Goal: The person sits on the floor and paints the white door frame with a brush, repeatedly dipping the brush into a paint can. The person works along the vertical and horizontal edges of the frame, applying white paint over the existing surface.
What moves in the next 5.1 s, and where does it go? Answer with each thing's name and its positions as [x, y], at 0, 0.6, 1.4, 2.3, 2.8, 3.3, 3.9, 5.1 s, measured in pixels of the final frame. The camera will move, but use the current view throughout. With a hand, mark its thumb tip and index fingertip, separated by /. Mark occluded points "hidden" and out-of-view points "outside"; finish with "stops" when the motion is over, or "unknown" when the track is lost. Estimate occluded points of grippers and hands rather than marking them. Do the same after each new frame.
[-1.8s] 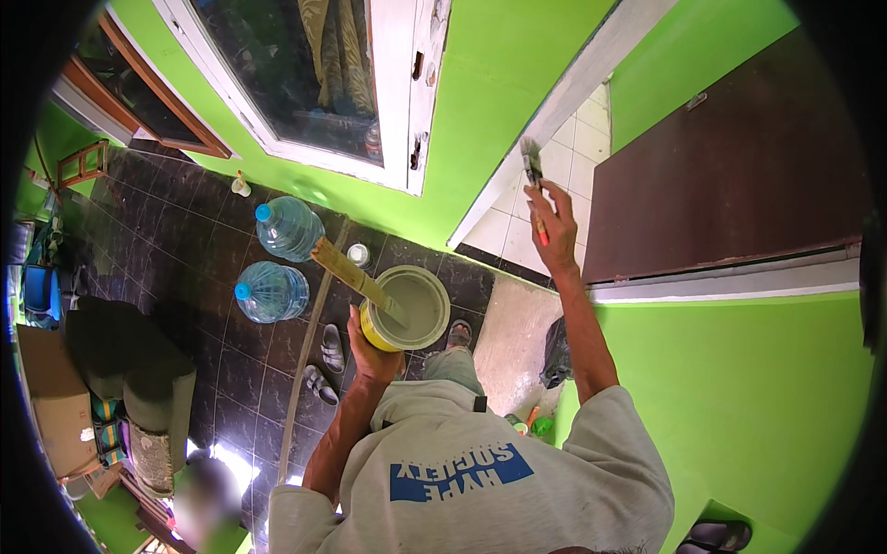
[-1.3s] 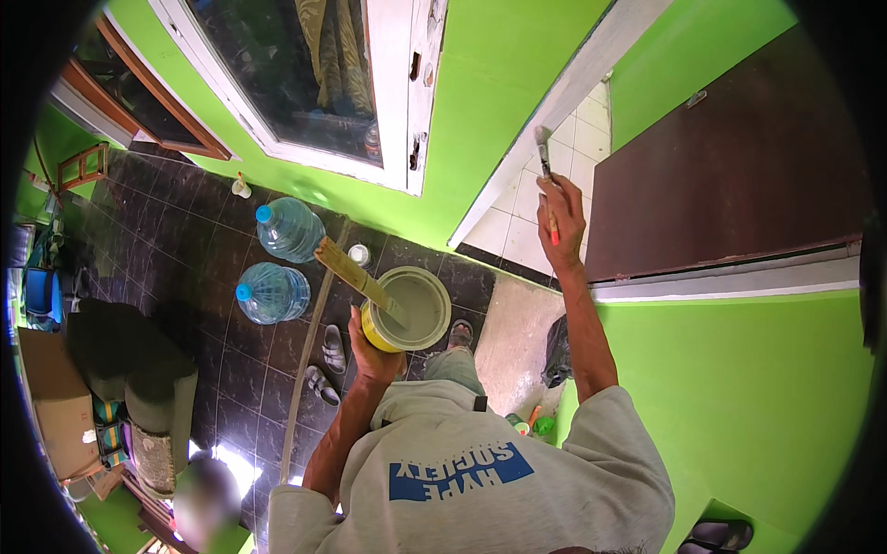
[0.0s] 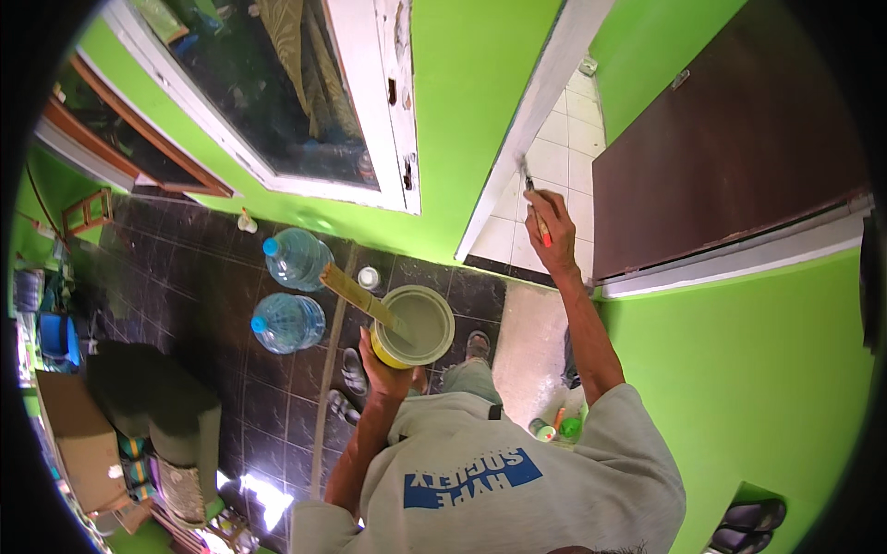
wooden paintbrush with red tip: [534, 198] [558, 171] [517, 175] [546, 160] [532, 171] [554, 162] [570, 149] [570, 138]
yellow paint can with stir stick: [413, 328] [390, 327] [372, 320] stops
left hand: [359, 332]/[386, 311] [341, 329]/[369, 308] [330, 322]/[359, 296] stops
right hand: [534, 210]/[531, 191] [557, 183]/[557, 167] [505, 200]/[509, 179] [535, 179]/[538, 162] [529, 186]/[529, 169] [552, 171]/[554, 155] [567, 154]/[568, 136] [565, 143]/[567, 126]

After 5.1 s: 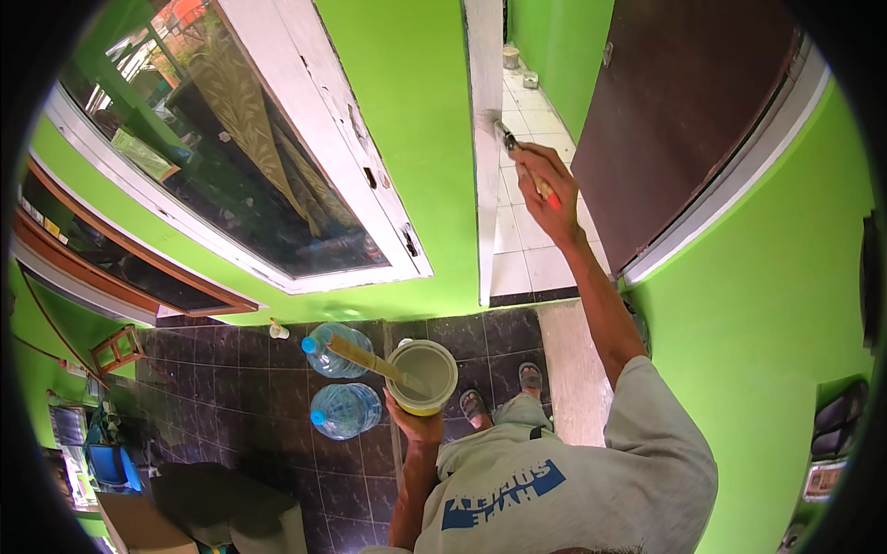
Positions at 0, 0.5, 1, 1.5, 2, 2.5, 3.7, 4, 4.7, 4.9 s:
wooden paintbrush with red tip: [524, 161] [530, 171] [535, 183] [521, 204] [520, 220] [523, 175] [527, 202] [522, 212] [529, 212] [527, 204]
right hand: [523, 167]/[517, 153] [531, 182]/[525, 168] [534, 193]/[529, 180] [521, 216]/[515, 204] [521, 228]/[513, 218] [530, 199]/[513, 183] [528, 212]/[521, 202] [523, 221]/[517, 212] [527, 218]/[522, 209] [529, 213]/[524, 204]

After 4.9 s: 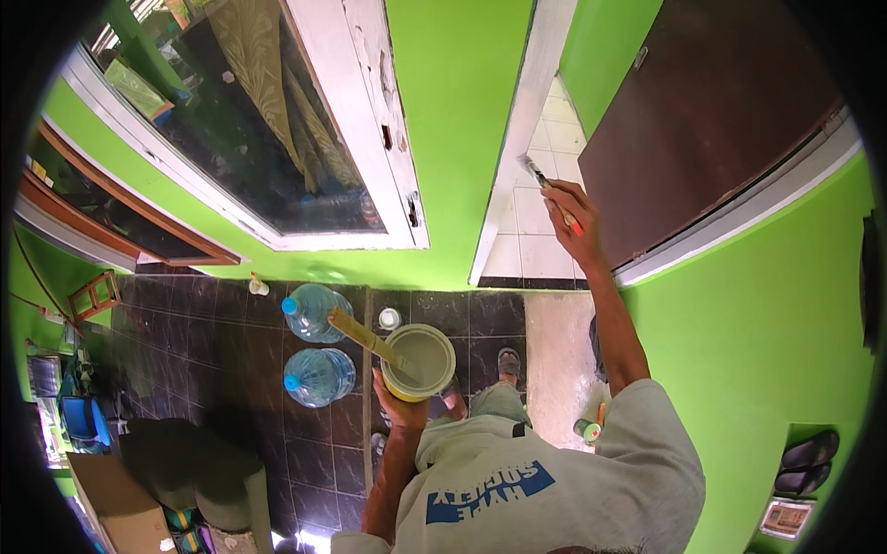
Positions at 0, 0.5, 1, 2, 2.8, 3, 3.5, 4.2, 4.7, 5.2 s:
wooden paintbrush with red tip: [549, 191] [588, 133] [608, 141] [579, 117] [584, 128] [595, 116] [586, 124] [595, 112] [613, 92] [595, 98]
yellow paint can with stir stick: [417, 363] [418, 357] [413, 353] [406, 342] stops
left hand: [370, 370]/[394, 348] [370, 366]/[397, 344] [370, 364]/[396, 340] [363, 355]/[387, 329] stops
right hand: [549, 201]/[546, 191] [585, 147]/[587, 133] [613, 147]/[611, 137] [584, 119]/[583, 105] [591, 133]/[588, 122] [603, 125]/[599, 114] [593, 134]/[590, 122] [579, 122]/[581, 103] [612, 92]/[605, 83] [605, 96]/[595, 87]

